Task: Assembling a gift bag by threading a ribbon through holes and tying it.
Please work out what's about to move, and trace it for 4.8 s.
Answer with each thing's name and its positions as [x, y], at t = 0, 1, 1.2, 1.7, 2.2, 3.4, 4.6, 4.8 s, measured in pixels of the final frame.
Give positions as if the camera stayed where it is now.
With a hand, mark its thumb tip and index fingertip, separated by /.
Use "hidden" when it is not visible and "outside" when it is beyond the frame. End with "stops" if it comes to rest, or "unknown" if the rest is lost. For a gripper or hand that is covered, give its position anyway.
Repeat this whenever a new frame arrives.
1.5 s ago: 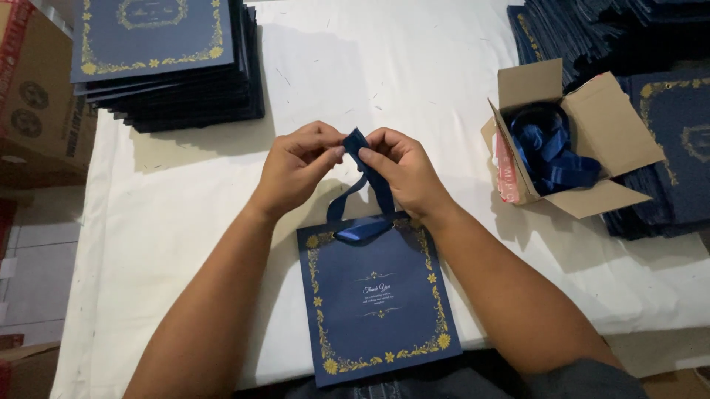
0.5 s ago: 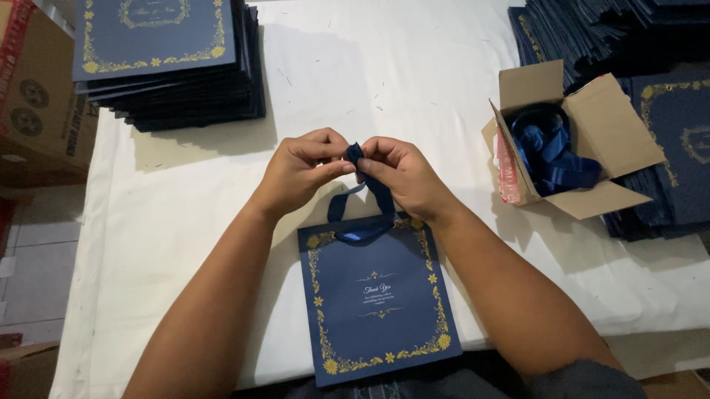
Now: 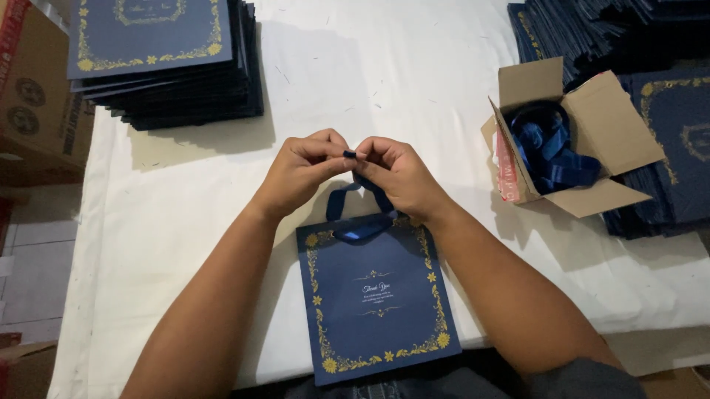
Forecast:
navy gift bag with gold floral border: [377, 296] [359, 275] [356, 271] [356, 268] [366, 237] [353, 247] stops
navy satin ribbon: [362, 182] [357, 164] [345, 162] [343, 156] [349, 145] [346, 155] [355, 159] [354, 157]
left hand: [356, 162]/[359, 157] [338, 128]/[345, 120] [313, 114]/[321, 106] [327, 120]/[332, 116] [325, 122]/[327, 116] [340, 161]/[337, 87] [353, 158]/[340, 90] [350, 156]/[332, 90]
right hand: [349, 161]/[351, 166] [345, 168]/[369, 161] [347, 167]/[358, 171] [334, 175]/[333, 181] [351, 152]/[369, 163] [354, 158]/[350, 169] [352, 157]/[354, 148] [353, 156]/[356, 150]

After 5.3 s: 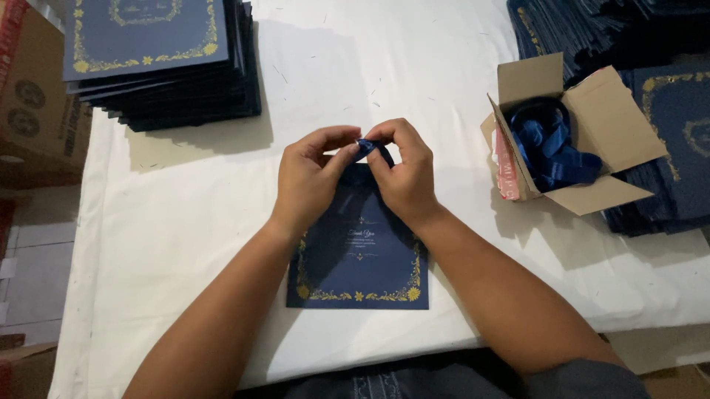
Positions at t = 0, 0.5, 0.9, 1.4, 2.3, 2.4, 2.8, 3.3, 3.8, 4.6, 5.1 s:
navy gift bag with gold floral border: [359, 236] [359, 237] [361, 241] [361, 241] [363, 246] stops
left hand: [357, 147]/[358, 130] [356, 148]/[356, 145] [350, 145]/[354, 150] [342, 133]/[347, 140] [348, 137]/[349, 142] [348, 139]/[349, 144] [341, 132]/[344, 138] [342, 131]/[345, 136] [371, 155]/[374, 149] [372, 155]/[370, 145] [362, 158]/[364, 160]
right hand: [369, 143]/[368, 141] [368, 150]/[368, 150] [362, 154]/[361, 150] [363, 145]/[356, 144] [365, 149]/[360, 154] [366, 146]/[361, 158] [361, 143]/[354, 150] [360, 143]/[353, 153] [366, 139]/[368, 139] [377, 128]/[375, 133] [369, 141]/[368, 145]

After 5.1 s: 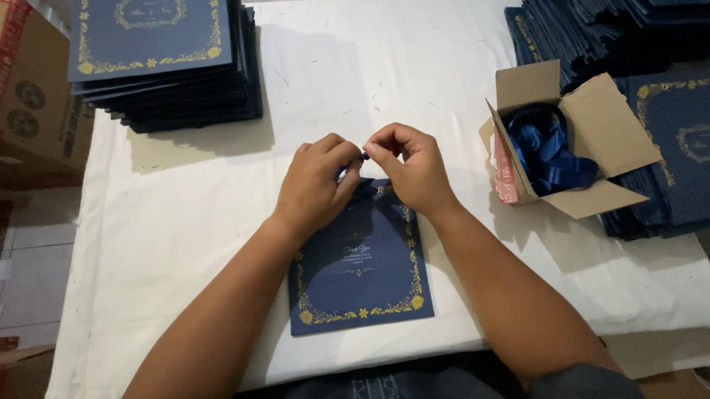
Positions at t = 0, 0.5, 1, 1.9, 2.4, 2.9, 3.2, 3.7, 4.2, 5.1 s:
navy gift bag with gold floral border: [359, 254] [359, 254] [359, 253] [359, 257] [417, 216] [403, 248] [434, 242] [421, 242] [424, 223] [375, 220]
navy satin ribbon: [362, 161] [365, 155] [371, 159] [370, 158] [473, 185] [425, 308] [416, 295] [416, 303] hidden hidden
left hand: [359, 162]/[362, 164] [361, 160]/[363, 167] [363, 162]/[364, 168] [323, 181]/[329, 185] [388, 252]/[364, 248] [414, 335]/[394, 282] [411, 330]/[418, 273] [400, 315]/[368, 314] [392, 262]/[369, 262] [339, 169]/[337, 140]
right hand: [366, 145]/[365, 149] [374, 134]/[373, 143] [365, 162]/[369, 153] [392, 126]/[391, 127] [510, 119]/[563, 98] outside/[439, 302] [427, 381]/[427, 262] [437, 297]/[458, 256] [506, 313]/[533, 253] [378, 355]/[370, 256]

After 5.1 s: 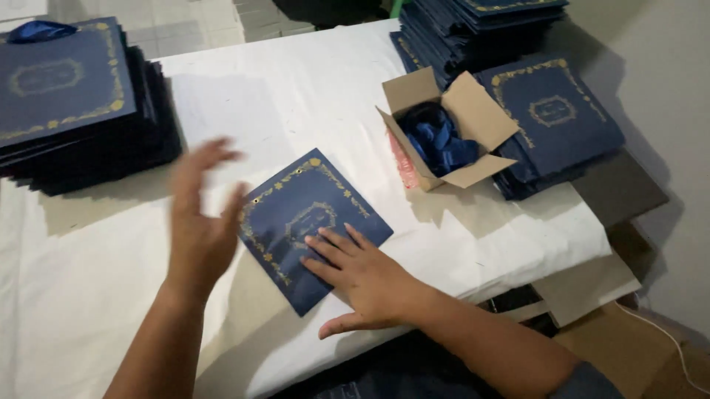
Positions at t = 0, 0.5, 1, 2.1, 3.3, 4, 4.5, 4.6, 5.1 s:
navy satin ribbon: hidden hidden [463, 75] [391, 224] [397, 194] stops
left hand: [242, 181]/[236, 156] [306, 234]/[303, 192] [301, 241]/[300, 192] [298, 243]/[295, 257] [280, 205]/[280, 206] [279, 199]/[281, 193] [282, 205]/[283, 204] [280, 203]/[281, 203] [257, 190]/[269, 187]
right hand: [319, 344]/[302, 259] [452, 154]/[453, 149] [523, 0]/outside [479, 216]/[486, 204] [284, 204]/[278, 198] [288, 194]/[288, 200] [285, 205]/[284, 202] [288, 206]/[288, 204] [290, 199]/[291, 202]

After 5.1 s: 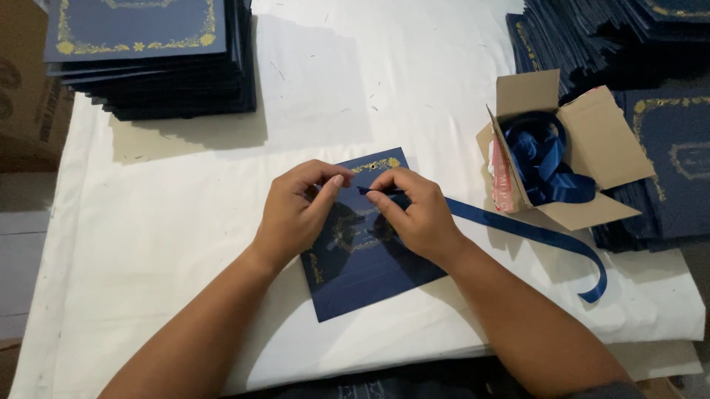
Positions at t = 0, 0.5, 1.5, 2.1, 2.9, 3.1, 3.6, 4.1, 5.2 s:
navy gift bag with gold floral border: [362, 233] [362, 233] [362, 233] [362, 233] [362, 233] [362, 233] [362, 233] [362, 233] [364, 251]
left hand: [341, 175]/[352, 175] [357, 192]/[360, 187] [357, 200]/[361, 188] [359, 199]/[363, 191] [355, 200]/[358, 194] [356, 199]/[359, 194] [362, 206]/[364, 199] [356, 197]/[360, 201] [353, 195]/[345, 179]

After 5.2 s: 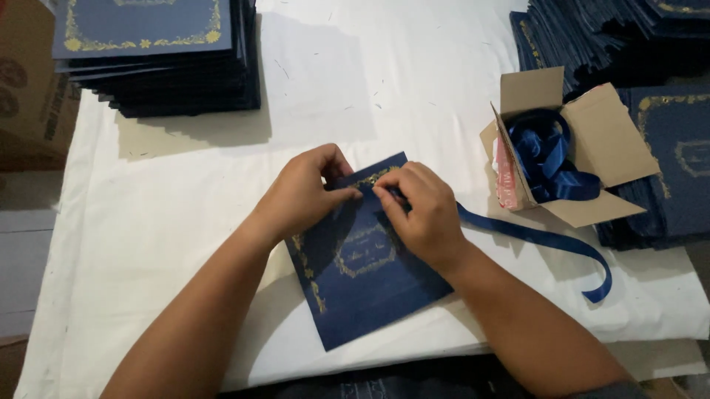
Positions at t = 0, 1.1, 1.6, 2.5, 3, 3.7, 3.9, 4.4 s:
navy gift bag with gold floral border: [366, 249] [373, 271] [375, 271] [378, 285] [373, 285] [373, 285] [373, 285] [381, 275]
navy satin ribbon: [514, 231] [510, 230] [510, 230] [499, 230] [481, 232] [372, 153] [328, 143] [283, 160]
left hand: [355, 194]/[347, 177] [361, 205]/[364, 202] [364, 206]/[367, 201] [346, 202]/[353, 176] [312, 156]/[302, 113] [382, 201]/[374, 194] [364, 169]/[361, 169] [169, 98]/[194, 93]
right hand: [376, 183]/[377, 186] [368, 197]/[371, 202] [367, 199]/[374, 203] [361, 223]/[366, 193] [355, 223]/[365, 184] [374, 189]/[359, 172] [384, 186]/[378, 180] [349, 222]/[351, 173]

